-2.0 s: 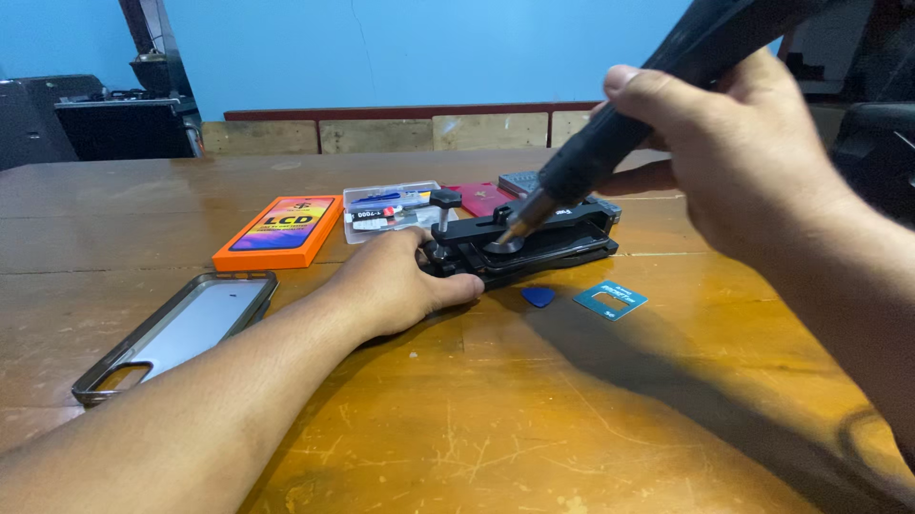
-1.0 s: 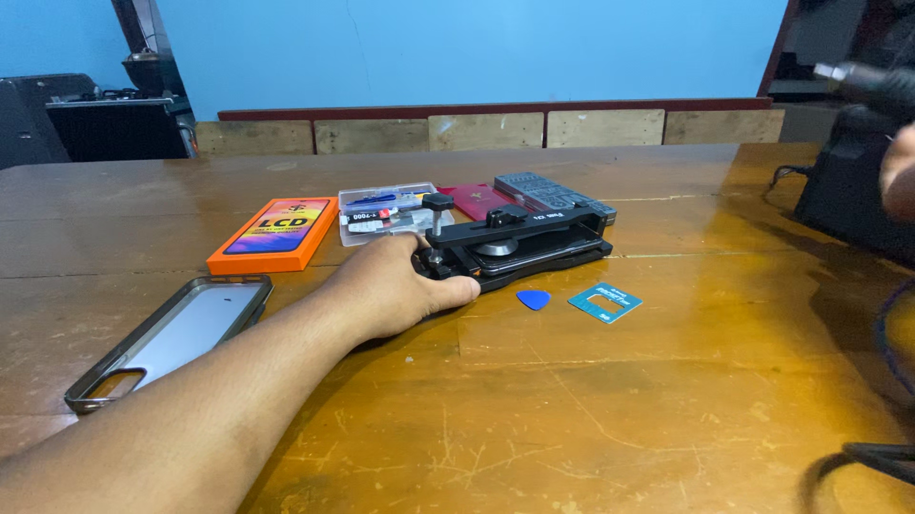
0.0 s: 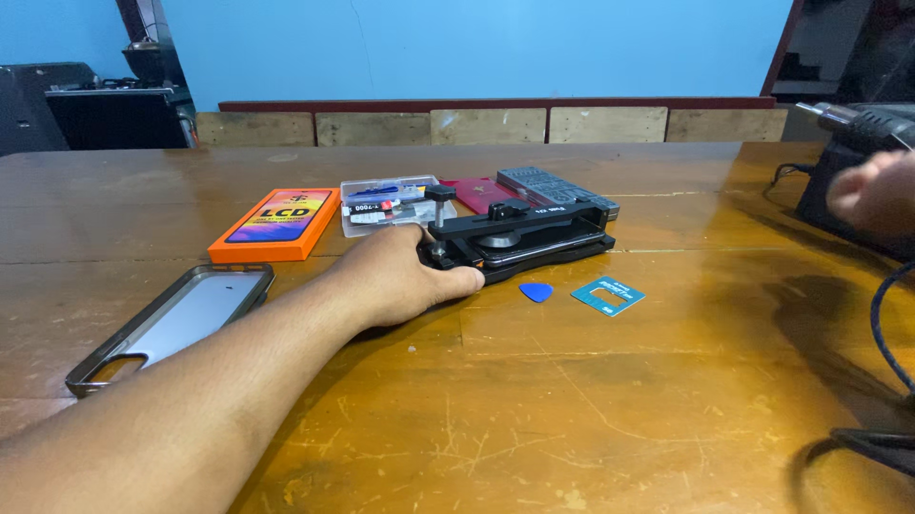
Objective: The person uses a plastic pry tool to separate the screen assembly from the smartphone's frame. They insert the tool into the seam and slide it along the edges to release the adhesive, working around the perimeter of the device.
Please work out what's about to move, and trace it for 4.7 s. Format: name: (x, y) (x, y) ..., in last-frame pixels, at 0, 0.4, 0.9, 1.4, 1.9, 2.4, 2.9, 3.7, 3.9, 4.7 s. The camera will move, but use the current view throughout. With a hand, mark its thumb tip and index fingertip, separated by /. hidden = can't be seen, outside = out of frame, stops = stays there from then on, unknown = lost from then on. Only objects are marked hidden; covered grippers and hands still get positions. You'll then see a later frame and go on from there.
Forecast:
black screen separator clamp: (520, 240) (520, 237) (525, 242) (544, 254) (541, 259) (542, 259) (543, 262) (527, 249) (529, 253) (526, 242)
black smartphone: (536, 246) (536, 246) (542, 248) (557, 264) (554, 267) (554, 267) (555, 266) (537, 257) (539, 259) (529, 259)
teal plastic SIM holder card: (608, 296) (608, 296) (608, 296) (608, 296) (608, 296) (608, 296) (608, 296) (608, 296) (605, 302) (574, 281)
left hand: (478, 287)/(439, 273) (479, 292)/(446, 270) (488, 300)/(447, 276) (486, 301)/(454, 261) (464, 203)/(470, 201) (472, 203)/(465, 205) (486, 239)/(473, 217) (515, 312)/(440, 238) (530, 319)/(436, 248) (524, 311)/(438, 236)
right hand: outside/(912, 78) outside (557, 171)/(551, 167) (597, 197)/(588, 203) (593, 196)/(584, 202) (577, 203)/(574, 198) (549, 221)/(540, 180) (595, 225)/(613, 225) (592, 302)/(640, 279) (577, 282)/(585, 274)

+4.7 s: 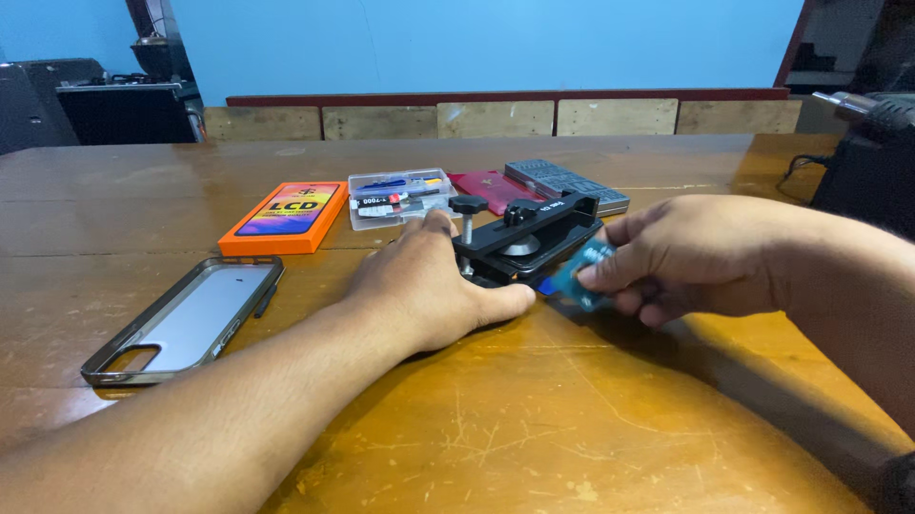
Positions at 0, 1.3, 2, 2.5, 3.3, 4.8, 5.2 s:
black screen separator clamp: (532, 236) (522, 242) (523, 245) (522, 243) (518, 242) (533, 261) (531, 262)
teal plastic SIM holder card: (580, 274) (553, 281) (524, 304) stops
left hand: (529, 305)/(444, 230) (520, 322)/(438, 230) (479, 221)/(457, 211) (478, 202)/(470, 202) (478, 195)/(465, 201) (462, 184)/(450, 196) (455, 188)/(447, 205)
right hand: (583, 276)/(591, 269) (543, 265)/(532, 276) (589, 195)/(597, 239) (590, 217)/(590, 240) (582, 219)/(586, 248) (618, 183)/(636, 206) (551, 196)/(554, 178)

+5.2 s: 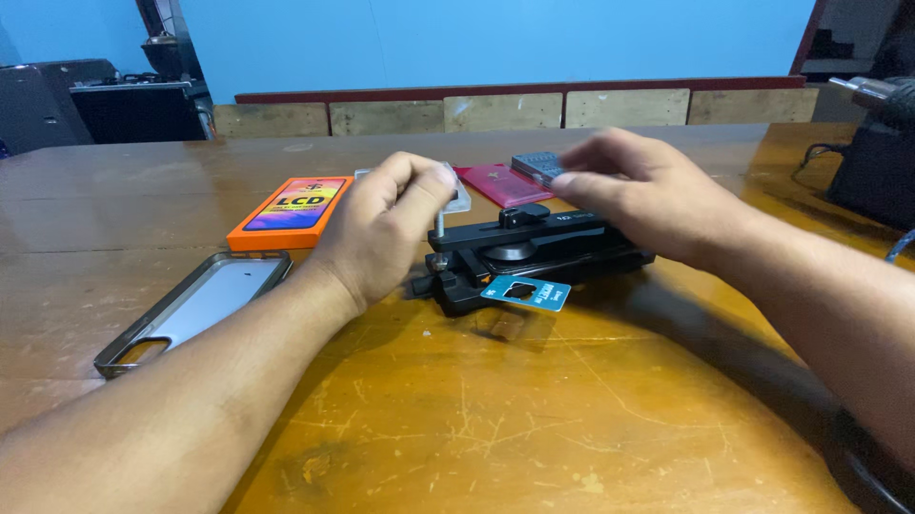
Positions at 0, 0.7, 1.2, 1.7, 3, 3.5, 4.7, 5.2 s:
black screen separator clamp: (540, 253) (548, 262) (550, 261) (545, 263) (556, 271) (562, 275) (557, 265) (555, 266)
left hand: (462, 178)/(455, 195) (472, 194)/(459, 198) (472, 189)/(463, 196) (478, 195)/(438, 203) (460, 250)/(460, 241) (445, 276)/(441, 259) (439, 276)/(431, 269) (438, 266)/(431, 268)
right hand: (561, 185)/(564, 168) (512, 266)/(477, 223) (512, 266)/(469, 221) (505, 266)/(462, 224) (745, 40)/(706, 51) (771, 154)/(747, 195) (549, 280)/(523, 213) (547, 281)/(524, 213)

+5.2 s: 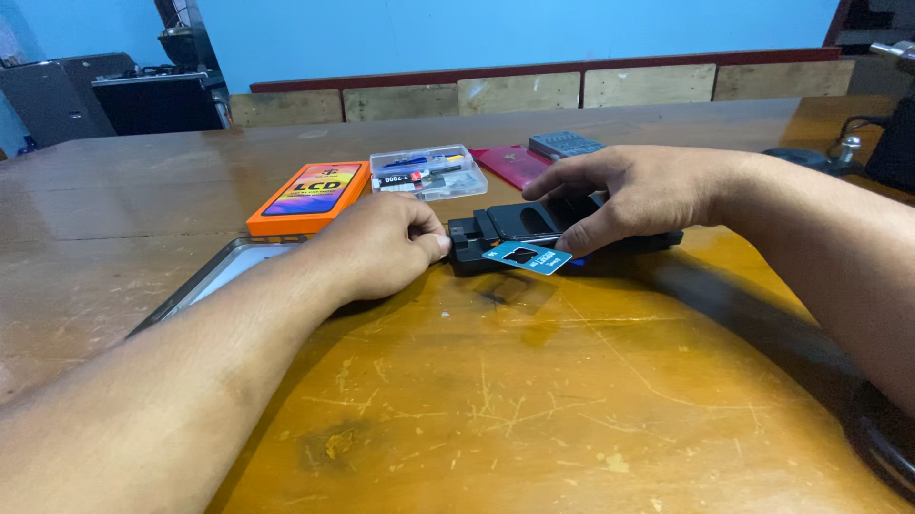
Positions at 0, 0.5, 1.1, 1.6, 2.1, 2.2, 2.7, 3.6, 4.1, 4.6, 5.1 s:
black smartphone: (558, 221) (559, 220) (559, 223) (558, 222) (558, 220) (560, 220) (558, 223) (555, 205) (518, 189) (448, 157) (449, 134)
teal plastic SIM holder card: (528, 258) (528, 258) (528, 258) (528, 258) (528, 258) (528, 258) (528, 258) (534, 232) (525, 234) (581, 167) (544, 93)
left hand: (446, 247)/(438, 249) (448, 247)/(438, 249) (446, 244)/(431, 252) (440, 245)/(432, 250) (442, 249)/(436, 243) (442, 251)/(436, 240) (443, 262)/(439, 240) (455, 230)/(430, 244) (405, 120)/(494, 200) (381, 73)/(505, 129) (360, 45)/(433, 102)
right hand: (558, 260)/(534, 190) (553, 260)/(536, 191) (548, 261)/(535, 192) (551, 262)/(534, 192) (548, 262)/(532, 191) (547, 263)/(531, 190) (549, 263)/(534, 191) (561, 244)/(534, 178) (554, 240)/(486, 163) (563, 166)/(491, 113) (532, 170)/(506, 166)

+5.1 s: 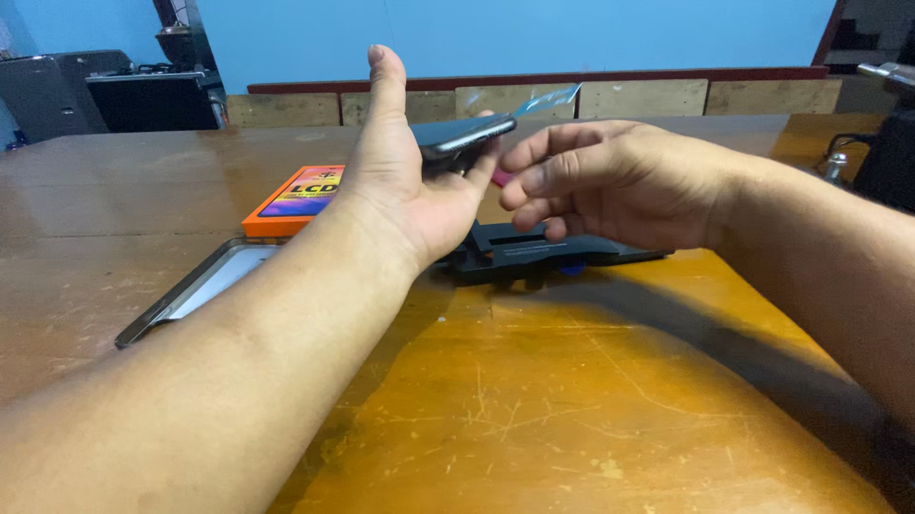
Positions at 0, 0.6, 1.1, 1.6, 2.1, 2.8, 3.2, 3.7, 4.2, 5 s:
black smartphone: (455, 138) (451, 126) (511, 157) (488, 138) (482, 161) (489, 164) (498, 169) (506, 185) (469, 172) (460, 170)
teal plastic SIM holder card: (546, 101) (548, 79) (539, 82) (483, 52) (480, 76) (488, 79) (496, 85) (509, 103) (457, 101) (444, 106)
blue pry pick: (572, 270) (572, 270) (572, 270) (572, 270) (576, 271) (553, 279) hidden hidden hidden (740, 219)
left hand: (367, 49)/(436, 107) (349, 48)/(444, 81) (492, 155)/(453, 115) (530, 201)/(471, 130) (521, 224)/(467, 148) (524, 230)/(469, 146) (525, 231)/(469, 141) (521, 248)/(479, 162) (494, 227)/(438, 161) (488, 221)/(432, 170)
right hand: (534, 177)/(508, 172) (544, 108)/(531, 127) (559, 104)/(560, 115) (586, 230)/(605, 239) (593, 283)/(593, 272) (565, 302)/(566, 285) (570, 303)/(564, 291) (556, 300)/(545, 281) (567, 311)/(564, 288) (710, 193)/(706, 223)

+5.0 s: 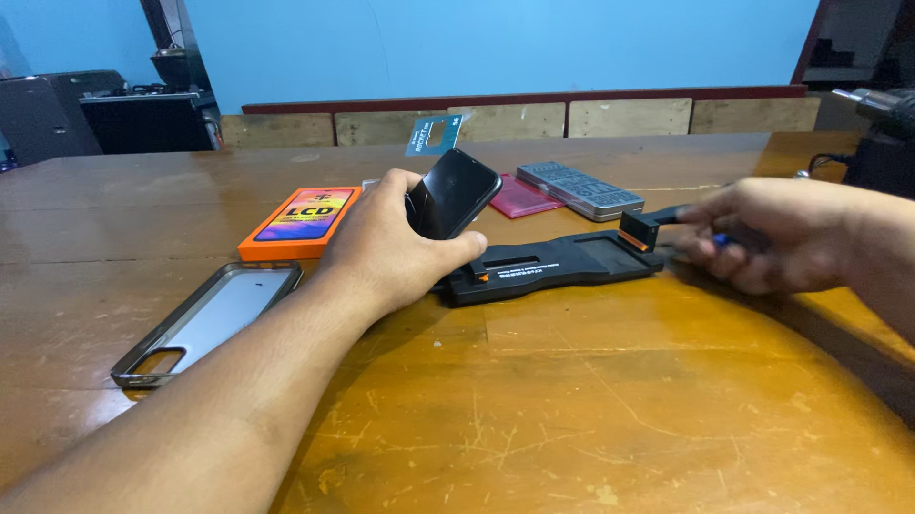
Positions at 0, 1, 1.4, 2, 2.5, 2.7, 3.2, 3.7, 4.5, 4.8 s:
black screen separator clamp: (555, 263) (553, 257) (552, 259) (562, 252) (593, 236) (590, 242) (592, 242) (640, 232) (658, 195) (658, 195)
black smartphone: (450, 196) (385, 171) (397, 181) (410, 186) (420, 191) (424, 191) (427, 196) (433, 197) (450, 206) (451, 207)
teal plastic SIM holder card: (433, 136) (354, 136) (368, 137) (383, 141) (398, 147) (402, 148) (406, 153) (411, 155) (429, 160) (431, 162)
left hand: (478, 245)/(423, 196) (429, 192)/(377, 192) (439, 214)/(380, 197) (449, 224)/(394, 202) (459, 233)/(402, 201) (462, 235)/(404, 197) (461, 240)/(408, 209) (468, 242)/(412, 211) (477, 252)/(418, 213) (477, 255)/(425, 220)
right hand: (693, 213)/(690, 242) (579, 254)/(581, 217) (609, 234)/(626, 188) (642, 279)/(653, 222) (686, 255)/(703, 213) (683, 256)/(727, 221) (663, 251)/(716, 257) (699, 216)/(736, 212) (536, 278)/(556, 258) (572, 269)/(609, 261)

